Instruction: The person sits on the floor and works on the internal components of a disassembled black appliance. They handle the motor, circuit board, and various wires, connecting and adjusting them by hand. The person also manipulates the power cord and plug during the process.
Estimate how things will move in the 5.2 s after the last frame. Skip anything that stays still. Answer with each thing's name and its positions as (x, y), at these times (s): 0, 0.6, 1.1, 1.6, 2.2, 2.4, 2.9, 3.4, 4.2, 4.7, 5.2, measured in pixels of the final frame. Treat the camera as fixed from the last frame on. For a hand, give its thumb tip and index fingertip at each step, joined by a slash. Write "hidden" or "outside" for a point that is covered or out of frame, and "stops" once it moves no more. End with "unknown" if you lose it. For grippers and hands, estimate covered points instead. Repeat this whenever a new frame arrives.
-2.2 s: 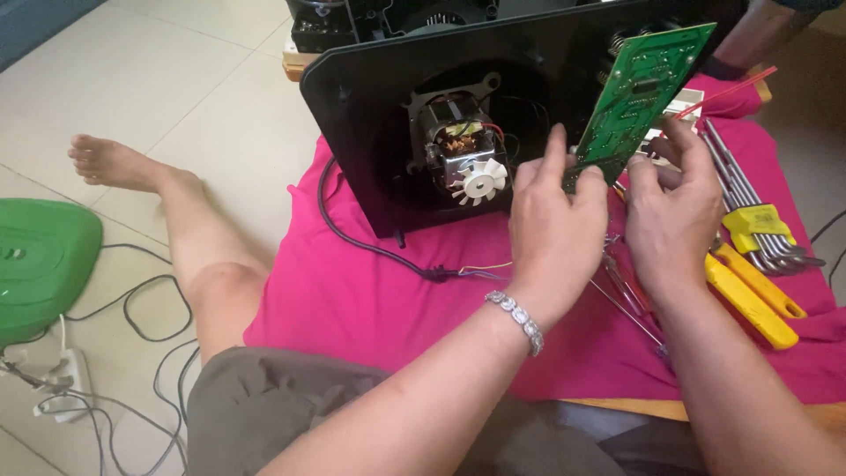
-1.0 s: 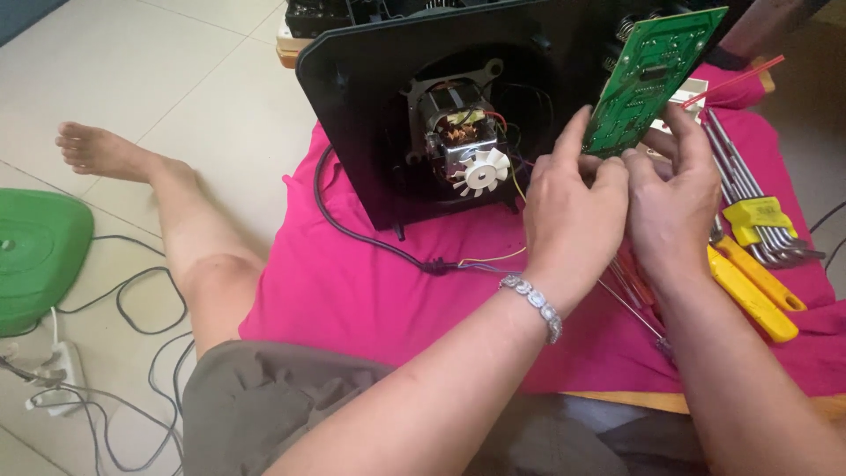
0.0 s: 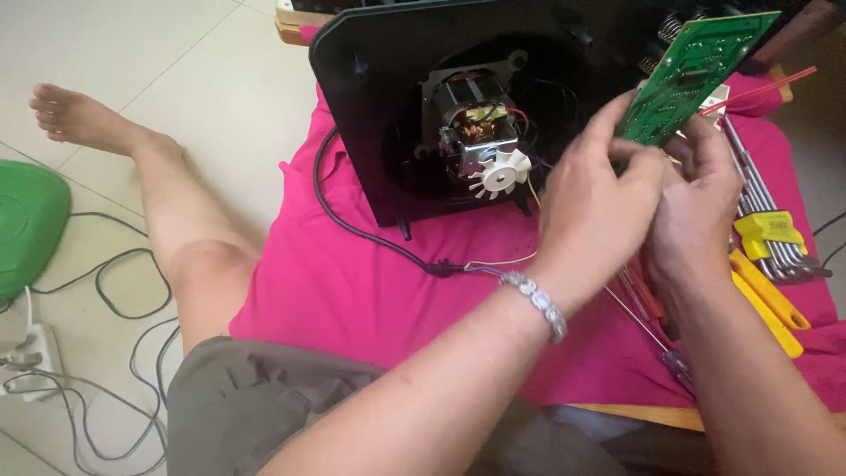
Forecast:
green circuit board: (691, 79) (686, 91) (688, 83) (681, 88) (681, 95) (679, 91) (658, 92) (636, 81) (628, 82) stops
black appliance base with motor: (509, 111) (509, 111) (509, 111) (509, 111) (509, 111) (509, 111) (509, 111) (509, 111) (509, 111) (509, 111) (510, 75)
left hand: (645, 161)/(629, 98) (628, 202)/(604, 136) (633, 157)/(632, 121) (632, 183)/(613, 131) (606, 198)/(598, 157) (612, 185)/(598, 149) (575, 230)/(555, 191) (579, 224)/(541, 181) (561, 246)/(536, 190) (573, 233)/(609, 193) (494, 176)/(472, 110)
right hand: (649, 162)/(673, 107) (655, 157)/(661, 114) (649, 153)/(658, 113) (650, 161)/(661, 111) (654, 163)/(664, 113) (653, 167)/(657, 111) (637, 191)/(653, 154) (629, 203)/(642, 150) (607, 173)/(638, 166) (651, 155)/(642, 152) (661, 148)/(641, 149)

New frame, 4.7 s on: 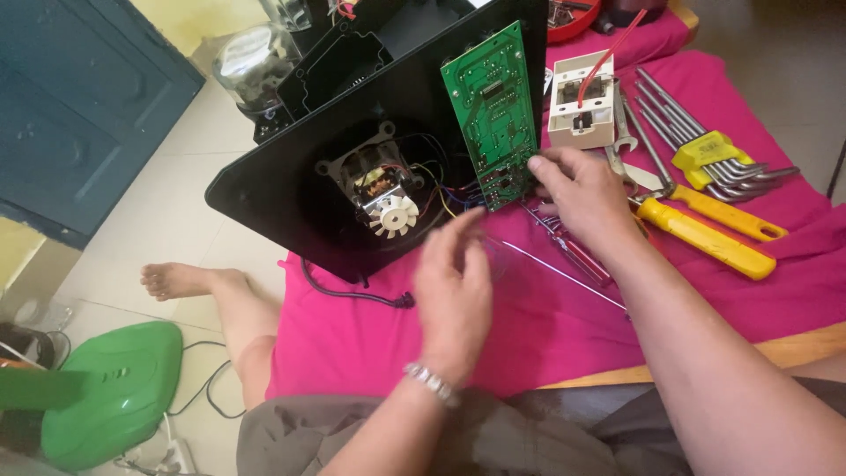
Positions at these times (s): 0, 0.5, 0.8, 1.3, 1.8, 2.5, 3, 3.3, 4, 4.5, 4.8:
green circuit board: (494, 116) (486, 118) (471, 127) (480, 140) (475, 142) stops
left hand: (474, 250)/(485, 211) (402, 229)/(362, 194) (388, 219)/(344, 195) (385, 192)/(348, 174) stops
right hand: (534, 162)/(540, 158) (539, 154)/(537, 157) (537, 150)/(536, 157) (539, 145)/(541, 157) (537, 145)/(538, 158) (536, 145)/(537, 158) (522, 168)/(535, 163) (528, 165)/(534, 159) (521, 167)/(532, 165) stops

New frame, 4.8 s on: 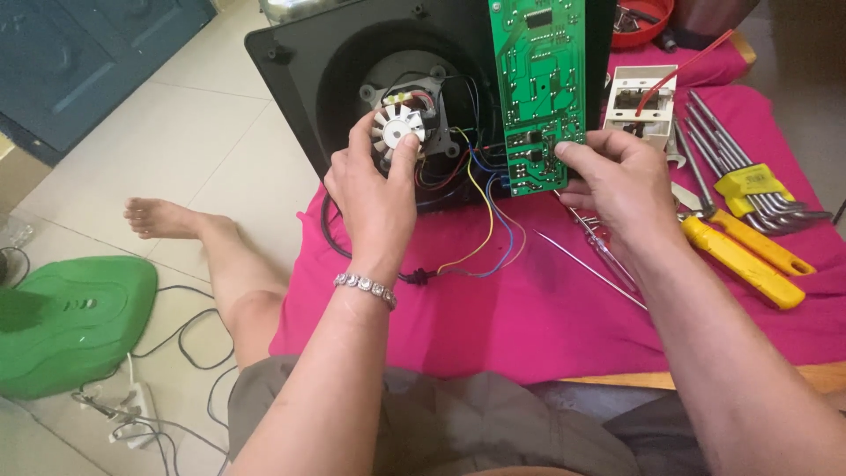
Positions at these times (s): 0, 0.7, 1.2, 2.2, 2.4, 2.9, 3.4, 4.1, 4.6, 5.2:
green circuit board: (542, 89) (540, 84) (540, 88) (577, 101) stops
black appliance base with motor: (431, 100) (430, 97) (428, 100) (451, 129) (455, 129) (453, 128) (448, 121) (456, 124) (457, 121) (467, 121)
red-handled screwdriver: (594, 241) (594, 241) (594, 241) (594, 241) (594, 241) (588, 221) (665, 203) (627, 180) (673, 217) (673, 217)
left hand: (416, 142)/(380, 118) (415, 142)/(382, 115) (413, 145)/(380, 117) (444, 205)/(412, 166) (445, 206)/(412, 168) (446, 182)/(411, 166) (437, 177)/(404, 165) (317, 176)/(314, 174) (350, 159)/(349, 139) (367, 238)/(345, 202)
right hand: (562, 147)/(572, 146) (560, 146)/(571, 145) (558, 149)/(569, 147) (586, 165)/(604, 157) (627, 175)/(624, 164) (595, 239)/(600, 225) (668, 223)/(674, 208) (639, 180)/(640, 168) (568, 176)/(564, 165) (518, 217)/(510, 205)

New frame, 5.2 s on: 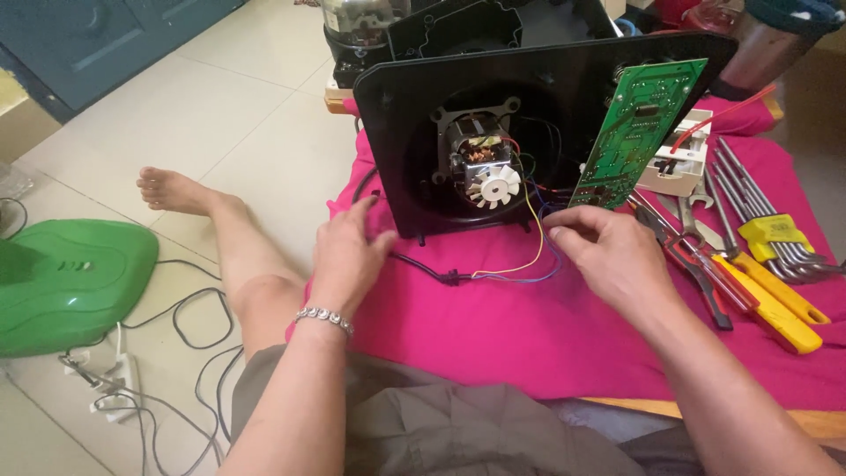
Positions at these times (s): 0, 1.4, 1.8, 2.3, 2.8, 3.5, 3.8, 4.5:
black appliance base with motor: (518, 138) (533, 123) (546, 136) (532, 128) (534, 128) (533, 136) (529, 122) (531, 128)
black power cord with plug: (400, 258) (400, 226) (404, 220) (401, 209) (388, 220) (288, 211) (252, 275) (293, 319)
black hollow appliance housing: (496, 26) (496, 26) (496, 26) (509, 31) (528, 14) stops
left hand: (392, 239)/(374, 199) (365, 156)/(358, 159) (391, 117)/(393, 122) (399, 104)/(398, 84) (392, 149)/(393, 148) (224, 148)/(222, 142) (153, 199)/(152, 174) (306, 150)/(312, 119)
right hand: (558, 240)/(548, 225) (472, 51)/(452, 60) (495, 91)/(466, 102) (484, 67)/(453, 85) (479, 63)/(452, 81) (471, 51)/(449, 77) (484, 48)/(457, 106) (461, 55)/(454, 86)

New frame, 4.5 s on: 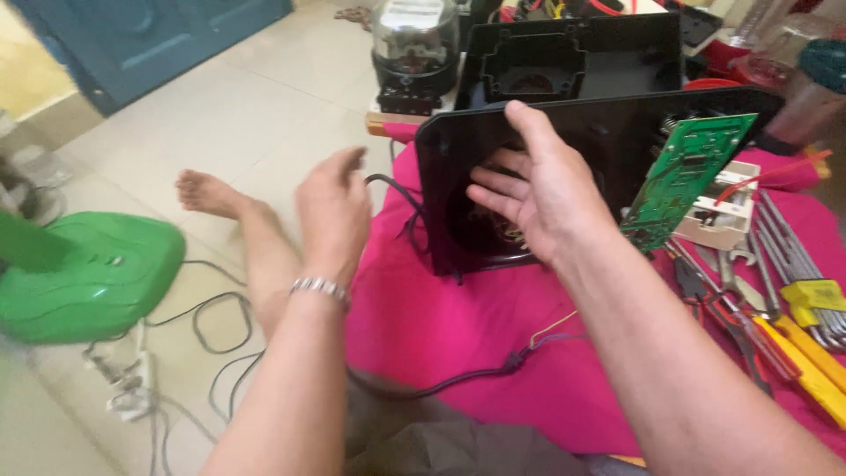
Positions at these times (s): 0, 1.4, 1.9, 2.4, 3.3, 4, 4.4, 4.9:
black appliance base with motor: (576, 176) (584, 164) (590, 189) stops
black power cord with plug: (370, 386) (294, 296) hidden (721, 328) (666, 280) (648, 374) (653, 387) (652, 385)
left hand: (352, 179)/(360, 149) (208, 149)/(237, 135) (434, 211)/(455, 179) (621, 187)/(629, 157) (556, 336)/(564, 330) (505, 352)/(507, 344) (510, 364)/(512, 355) (510, 364)/(512, 354)
right hand: (521, 108)/(503, 129) (507, 70)/(531, 103) (633, 122)/(521, 172) (716, 297)/(677, 267) outside outside outside outside

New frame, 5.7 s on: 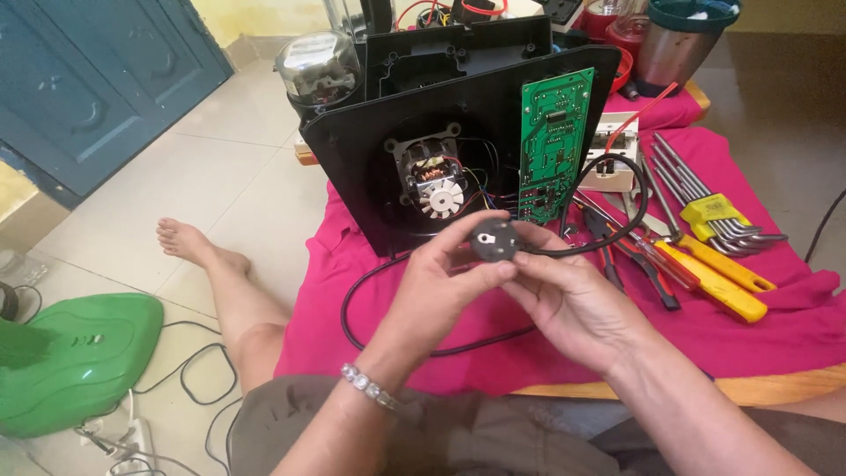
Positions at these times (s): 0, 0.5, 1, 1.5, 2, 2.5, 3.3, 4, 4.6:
black power cord with plug: (502, 336) (499, 339) (429, 350) stops
left hand: (506, 275)/(504, 219) (472, 249)/(454, 202) (482, 275)/(465, 242) (548, 316)/(543, 312) (572, 367)/(564, 363) (566, 359)/(559, 357) (540, 358)/(544, 359) (543, 367)/(551, 367) (541, 372)/(547, 361)
right hand: (522, 259)/(509, 225) (576, 210)/(542, 222) (644, 180)/(595, 249) (605, 213)/(566, 291) (599, 253)/(570, 326) (600, 248)/(572, 315) (545, 293)/(557, 355) (534, 299)/(561, 360) (535, 291)/(555, 354)

